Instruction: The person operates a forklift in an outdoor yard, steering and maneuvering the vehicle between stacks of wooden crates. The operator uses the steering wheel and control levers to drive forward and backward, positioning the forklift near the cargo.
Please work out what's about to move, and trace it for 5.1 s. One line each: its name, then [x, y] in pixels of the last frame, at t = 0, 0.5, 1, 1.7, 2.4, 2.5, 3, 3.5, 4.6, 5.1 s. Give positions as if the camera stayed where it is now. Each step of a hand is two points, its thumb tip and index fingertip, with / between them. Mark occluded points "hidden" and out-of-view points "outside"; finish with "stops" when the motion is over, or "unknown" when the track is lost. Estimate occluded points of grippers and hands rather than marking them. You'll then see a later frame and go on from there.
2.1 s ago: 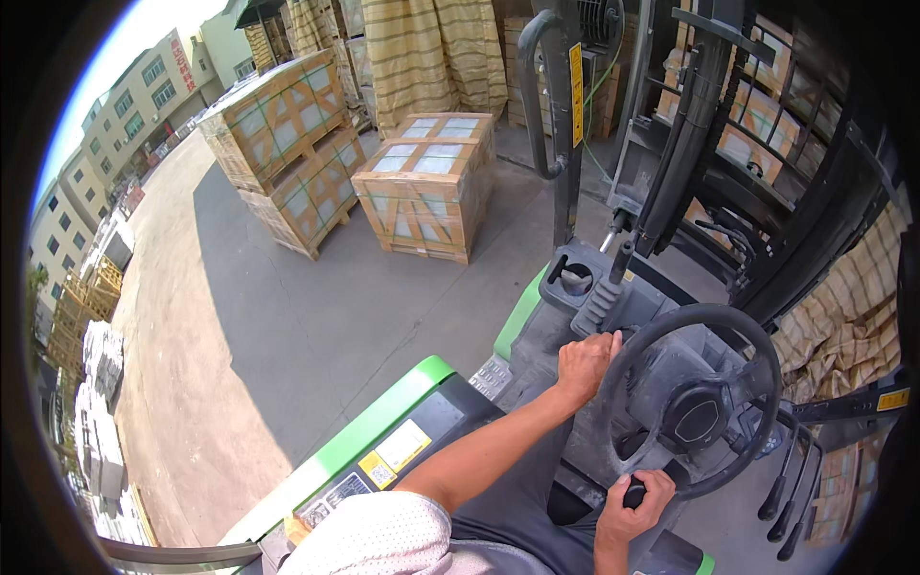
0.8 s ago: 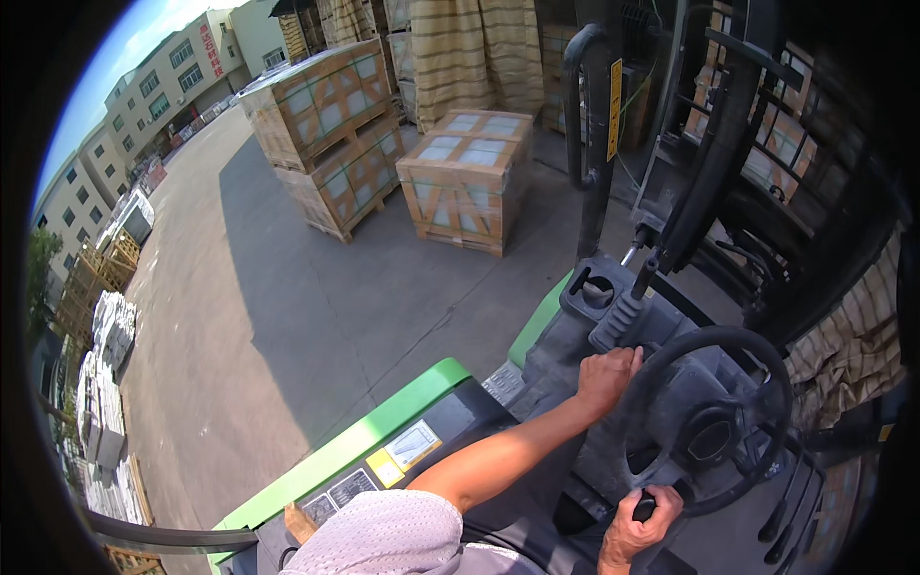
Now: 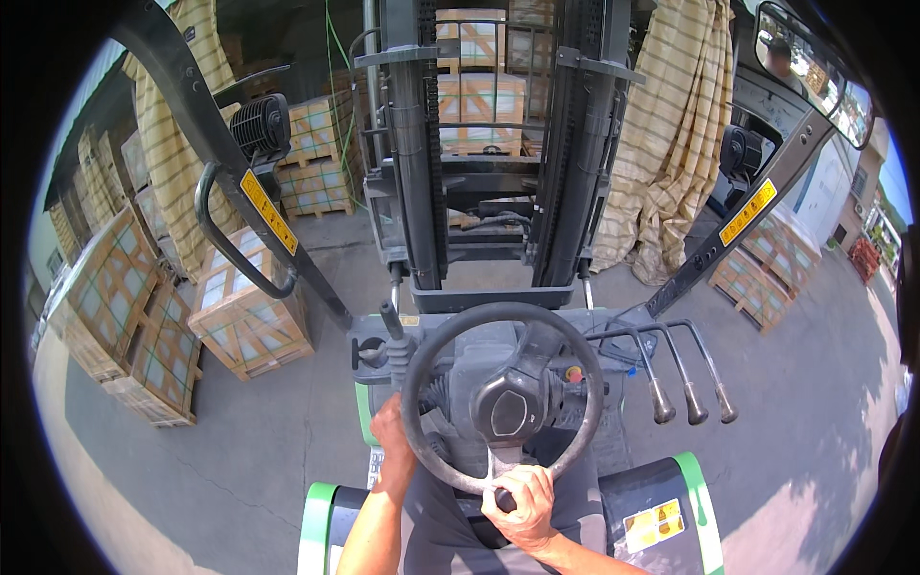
black steering wheel with knob: [503, 401] [512, 418] [523, 416] [516, 410] [536, 412] [537, 430] [497, 557] outside outside outside
left hand: [409, 399]/[404, 406] [417, 398]/[415, 418] [417, 402]/[417, 419] [417, 401]/[415, 418] [431, 405]/[431, 420] [427, 419]/[427, 434] [388, 499]/[390, 513] [354, 539]/[357, 540] [289, 571]/[298, 572] outside
right hand: [492, 489]/[500, 484] [522, 502]/[526, 498] [584, 471]/[589, 466] [516, 312]/[525, 304] [623, 429]/[629, 424] [627, 384]/[632, 381] outside outside outside outside

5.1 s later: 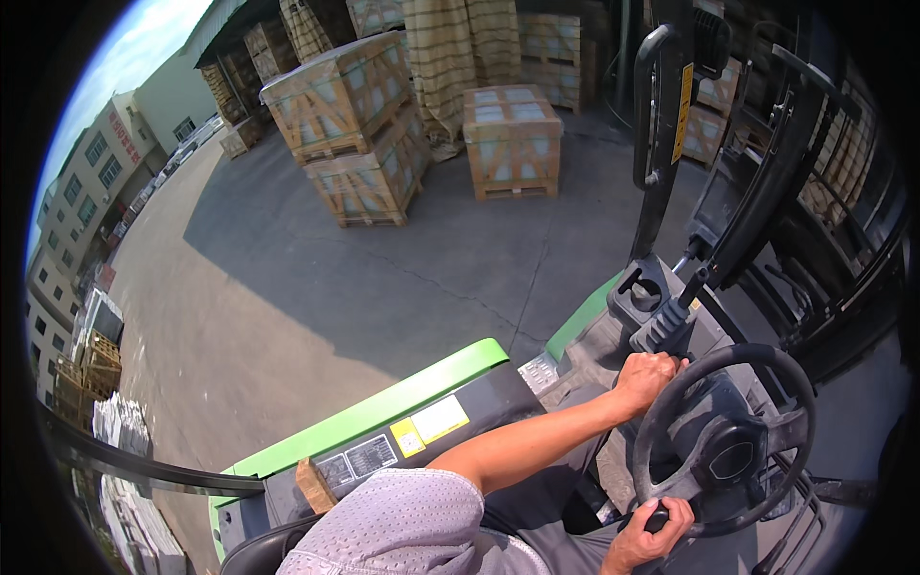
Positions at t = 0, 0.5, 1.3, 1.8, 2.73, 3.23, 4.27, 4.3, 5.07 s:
black steering wheel with knob: [724, 444] [701, 436] [652, 435] [642, 441] [632, 444] [621, 431] stops
left hand: [689, 365]/[667, 375] [653, 360]/[647, 355] [627, 340]/[608, 348] [610, 333]/[593, 341] [593, 323]/[579, 335] stops
right hand: [658, 502]/[666, 503] [614, 472]/[624, 471] [716, 330]/[728, 330] [750, 413]/[756, 423] [547, 494]/[563, 512] [535, 480]/[548, 492] stops

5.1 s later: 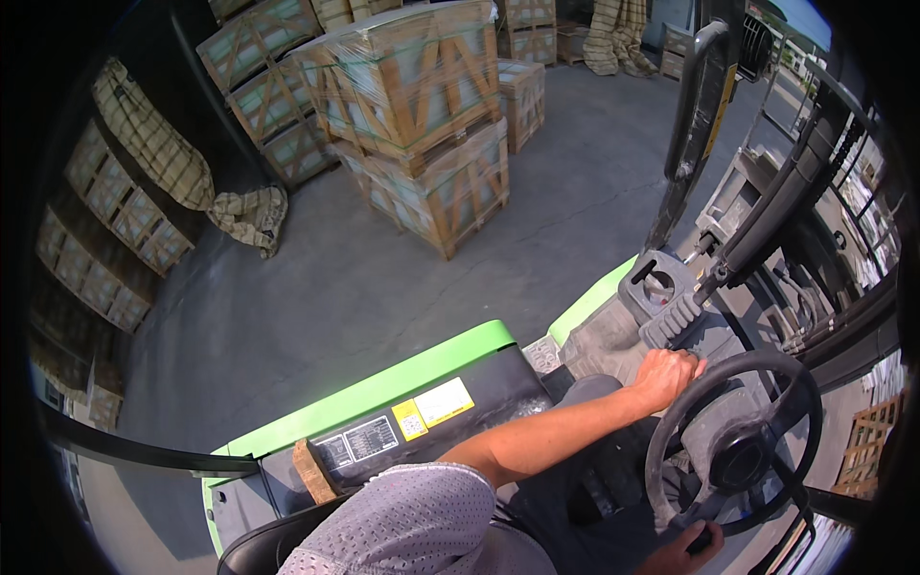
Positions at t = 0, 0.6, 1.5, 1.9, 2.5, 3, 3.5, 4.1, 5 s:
black steering wheel with knob: [736, 447] [736, 448] [733, 445] [706, 459] [662, 496] [620, 531] [486, 551] stops
black-handled hydraulic control lever: [769, 561] [769, 561] [769, 561] [769, 561] [769, 561] [769, 561] outside outside outside
left hand: [703, 363]/[681, 373] [707, 360]/[685, 370] [709, 360]/[687, 370] [670, 385]/[650, 391] [597, 435]/[584, 434] [525, 473]/[511, 467] [444, 504]/[440, 494] [361, 513]/[361, 505] [299, 514]/[301, 506]
right hand: [705, 517]/[710, 522] [663, 471]/[673, 469] [823, 448]/[824, 447] [692, 554]/[697, 553] [514, 560]/[522, 566] [422, 528]/[428, 533] outside unknown

